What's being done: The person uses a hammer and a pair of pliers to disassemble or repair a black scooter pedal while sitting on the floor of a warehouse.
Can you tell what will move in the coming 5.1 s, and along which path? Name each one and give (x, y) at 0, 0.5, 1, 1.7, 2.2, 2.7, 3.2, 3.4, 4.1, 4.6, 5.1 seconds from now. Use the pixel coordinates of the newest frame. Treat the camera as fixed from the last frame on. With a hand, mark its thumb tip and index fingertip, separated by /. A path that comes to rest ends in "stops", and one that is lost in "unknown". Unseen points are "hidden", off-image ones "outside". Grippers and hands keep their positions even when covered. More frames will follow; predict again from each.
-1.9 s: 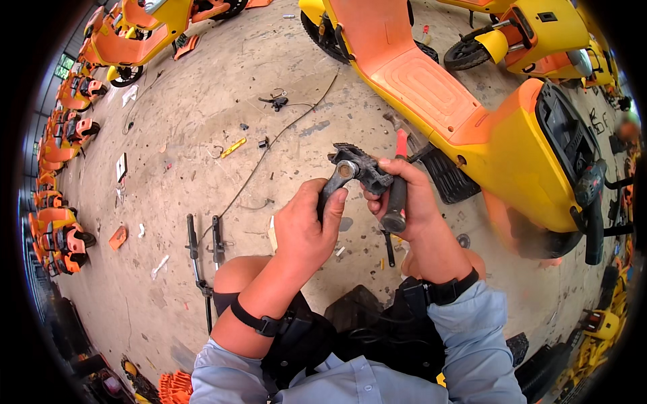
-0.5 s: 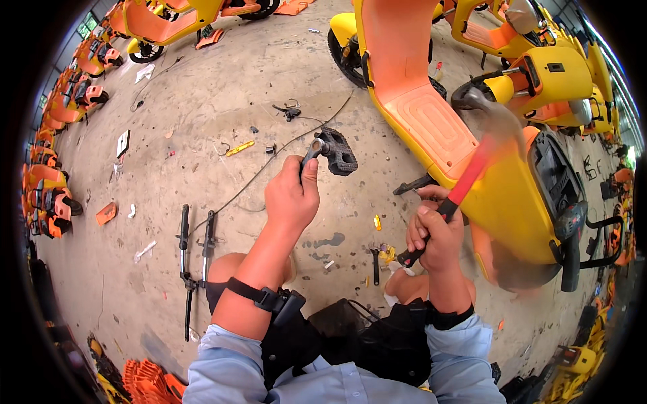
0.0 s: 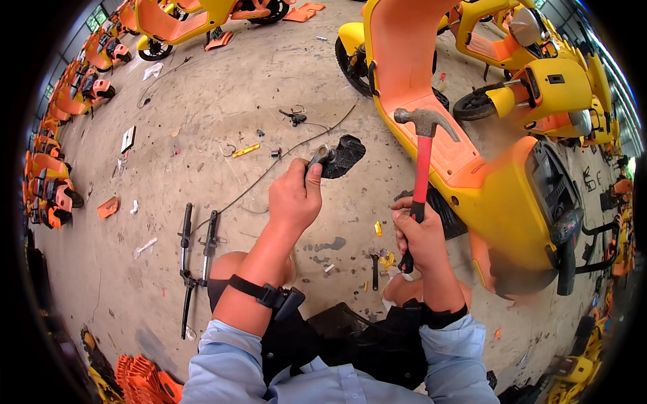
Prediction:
red-handled claw hammer: (422, 180) (386, 194) (382, 196) (384, 195) (358, 208) (355, 214) (393, 211) (383, 215) (365, 224) stops
black pedal with crank arm: (337, 158) (348, 170) (350, 174) (350, 174) (337, 185) (334, 178) (338, 171) (341, 170) (351, 180) (354, 183) (355, 185)
left hand: (317, 165)/(308, 173) (326, 171)/(323, 188) (328, 176)/(325, 192) (334, 177)/(324, 189) (329, 183)/(316, 192) (324, 181)/(309, 189) (318, 174)/(310, 188) (322, 173)/(312, 187) (337, 185)/(329, 197) (341, 188)/(330, 200) (355, 202)/(341, 206)
right hand: (396, 215)/(393, 211) (375, 220)/(379, 215) (370, 224)/(374, 220) (373, 219)/(379, 217) (357, 239)/(360, 233) (358, 238)/(362, 234) (376, 219)/(378, 220) (369, 225)/(371, 227) (351, 241)/(352, 243) (353, 241)/(353, 243) (354, 234)/(354, 236)

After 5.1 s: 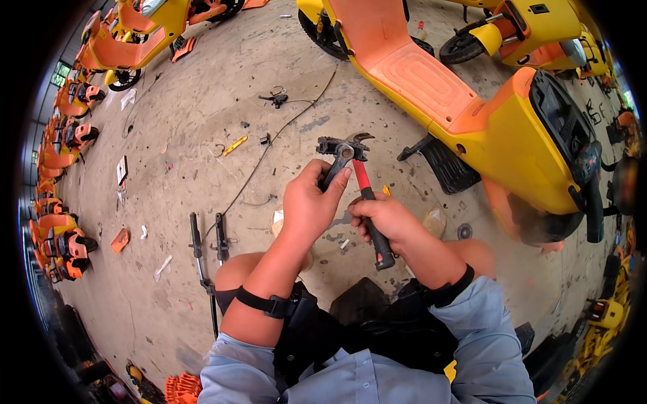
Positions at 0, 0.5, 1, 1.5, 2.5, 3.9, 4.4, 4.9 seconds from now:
red-handled claw hammer: (368, 194) (372, 161) (356, 169) (363, 163) (366, 188) (388, 128) (359, 153) (366, 151)
black pedal with crank arm: (342, 154) (306, 133) (290, 127) (291, 130) (273, 114) (314, 131) (304, 130) (304, 131)
left hand: (345, 173)/(332, 180) (319, 150)/(314, 156) (307, 145)/(301, 151) (292, 136)/(303, 154) (273, 128)/(286, 143) (318, 162)/(311, 183) (306, 163)/(302, 180) (301, 166)/(293, 179)
right hand: (353, 208)/(354, 209) (354, 199)/(353, 188) (345, 208)/(344, 201) (351, 203)/(350, 194) (367, 209)/(369, 210) (365, 158)/(369, 152) (360, 185)/(358, 179) (374, 180)/(372, 173)

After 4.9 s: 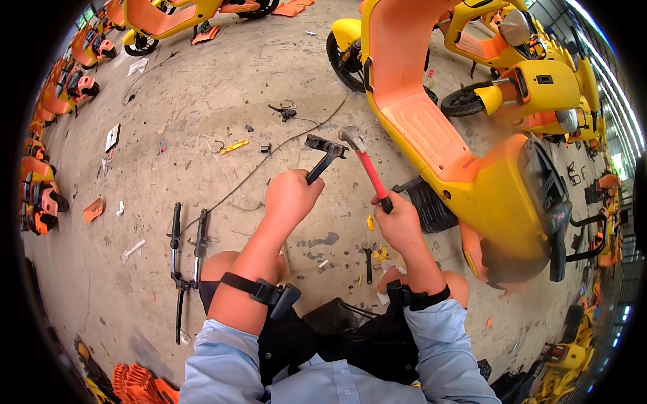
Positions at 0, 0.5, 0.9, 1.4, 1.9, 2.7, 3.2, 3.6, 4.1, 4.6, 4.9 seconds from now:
red-handled claw hammer: (376, 182) (363, 185) (486, 92) (365, 204) (386, 182) (387, 176) (385, 249) (404, 174) (398, 194) (421, 186) (413, 181)
black pedal with crank arm: (328, 151) (316, 144) (313, 138) (295, 127) (319, 133) (322, 143) (321, 127) (307, 127) (352, 166) (386, 186) (377, 194)
left hand: (318, 183)/(307, 193) (315, 172)/(307, 189) (315, 165)/(309, 181) (300, 154)/(295, 172) (320, 162)/(313, 176) (324, 169)/(317, 185) (333, 150)/(327, 166) (311, 158)/(307, 172) (344, 198)/(332, 216) (358, 215)/(339, 233) (349, 189)/(354, 217)
right hand: (379, 208)/(377, 202) (366, 211)/(366, 206) (431, 137)/(431, 131) (364, 230)/(364, 228) (374, 214)/(373, 210) (376, 205)/(376, 200) (390, 250)/(390, 246) (386, 204)/(387, 200) (382, 196)/(377, 195) (403, 189)/(396, 192) (388, 199)/(392, 195)

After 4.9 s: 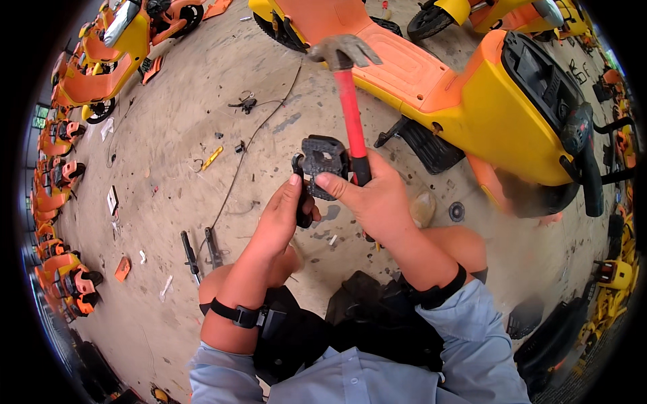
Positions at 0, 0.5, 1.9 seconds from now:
red-handled claw hammer: (355, 136) (321, 153) (317, 151)
black pedal with crank arm: (319, 168) (305, 179) (296, 180)
right hand: (322, 174)/(337, 162) (301, 214)/(314, 178) (289, 215)/(306, 173)

